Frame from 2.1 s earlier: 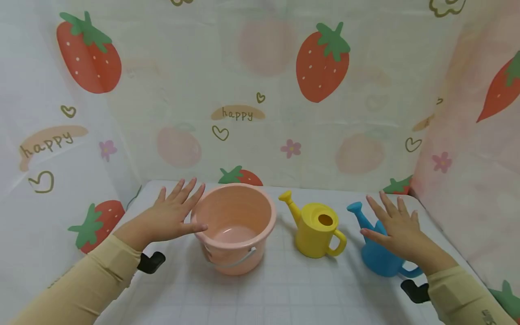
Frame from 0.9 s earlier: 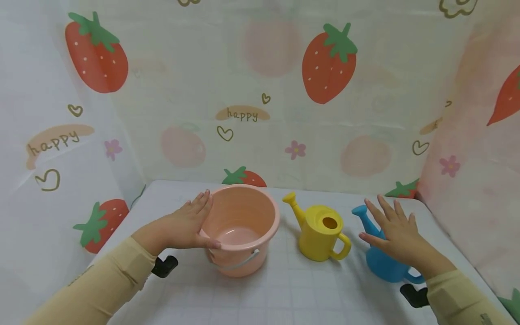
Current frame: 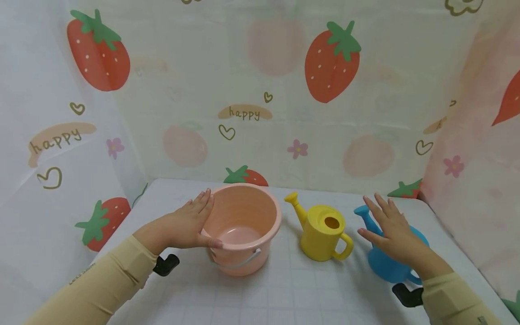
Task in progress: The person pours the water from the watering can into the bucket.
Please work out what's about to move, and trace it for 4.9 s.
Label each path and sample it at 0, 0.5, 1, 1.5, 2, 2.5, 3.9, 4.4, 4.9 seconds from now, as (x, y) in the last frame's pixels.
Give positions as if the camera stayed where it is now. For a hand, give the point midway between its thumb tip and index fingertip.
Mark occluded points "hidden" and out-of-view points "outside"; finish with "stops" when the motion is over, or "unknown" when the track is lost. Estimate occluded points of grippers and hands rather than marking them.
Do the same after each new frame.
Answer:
right hand: (350, 210) (348, 211) (344, 216) (338, 223) (334, 230) (332, 235) (331, 233) (337, 232) (342, 228)

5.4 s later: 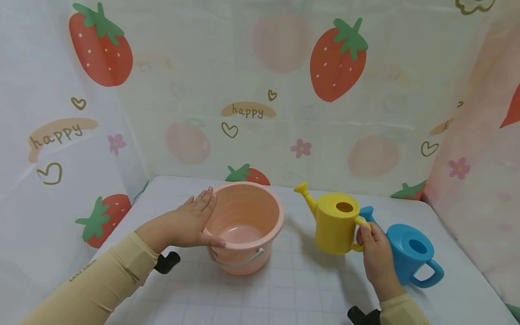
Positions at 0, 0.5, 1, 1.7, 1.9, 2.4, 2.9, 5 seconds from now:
yellow watering can: (336, 224) (339, 210) (346, 197) (343, 189) (340, 190) (333, 191) (323, 193) (320, 194)
right hand: (351, 223) (354, 209) (364, 195) (365, 184) (365, 184) (355, 180) (340, 178) (328, 177)

